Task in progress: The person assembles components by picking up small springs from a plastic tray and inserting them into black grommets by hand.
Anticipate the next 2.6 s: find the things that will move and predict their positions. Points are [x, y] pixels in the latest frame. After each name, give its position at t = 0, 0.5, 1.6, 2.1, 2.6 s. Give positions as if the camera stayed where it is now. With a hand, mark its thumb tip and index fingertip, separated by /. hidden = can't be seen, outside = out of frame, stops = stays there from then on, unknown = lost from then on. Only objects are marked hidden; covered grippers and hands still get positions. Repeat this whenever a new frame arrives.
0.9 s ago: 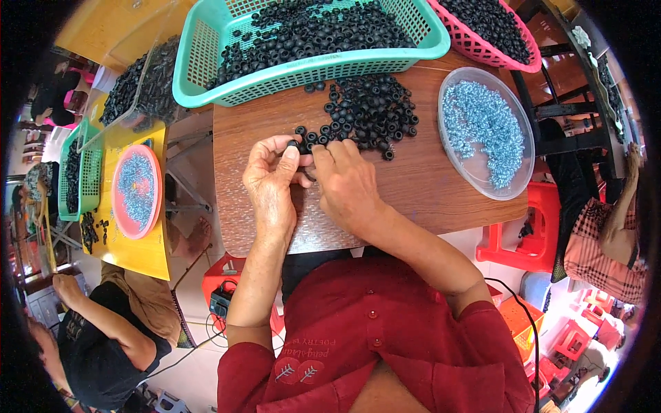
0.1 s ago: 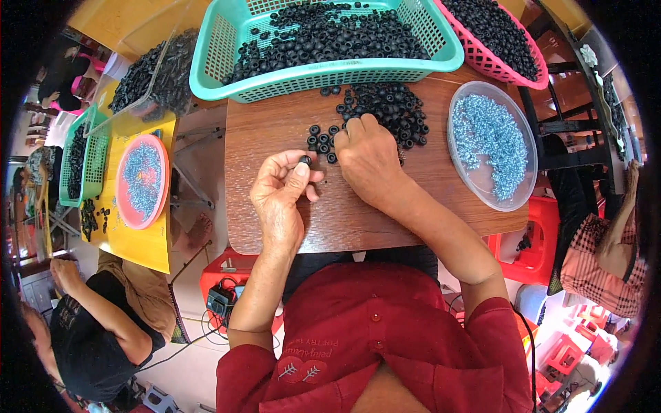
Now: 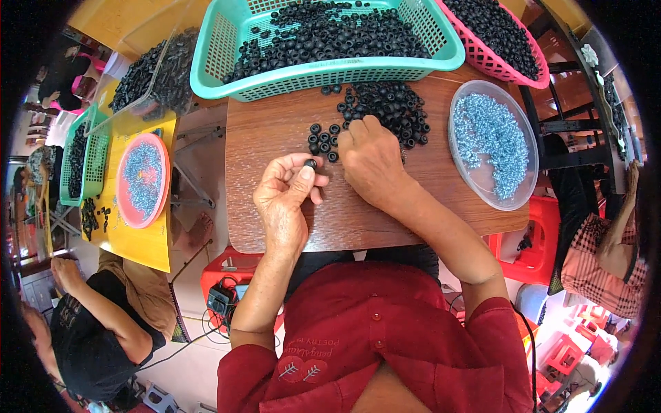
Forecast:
black round grommet: [310, 164] [351, 180] [383, 186] [386, 184] [386, 190]
left hand: [308, 168]/[306, 159] [347, 184]/[348, 170] [378, 190]/[380, 179] [384, 190]/[383, 175] [384, 194]/[383, 181]
right hand: [348, 157]/[349, 148] [366, 185]/[367, 175] [398, 195]/[395, 180] [400, 196]/[400, 179] [398, 199]/[399, 184]

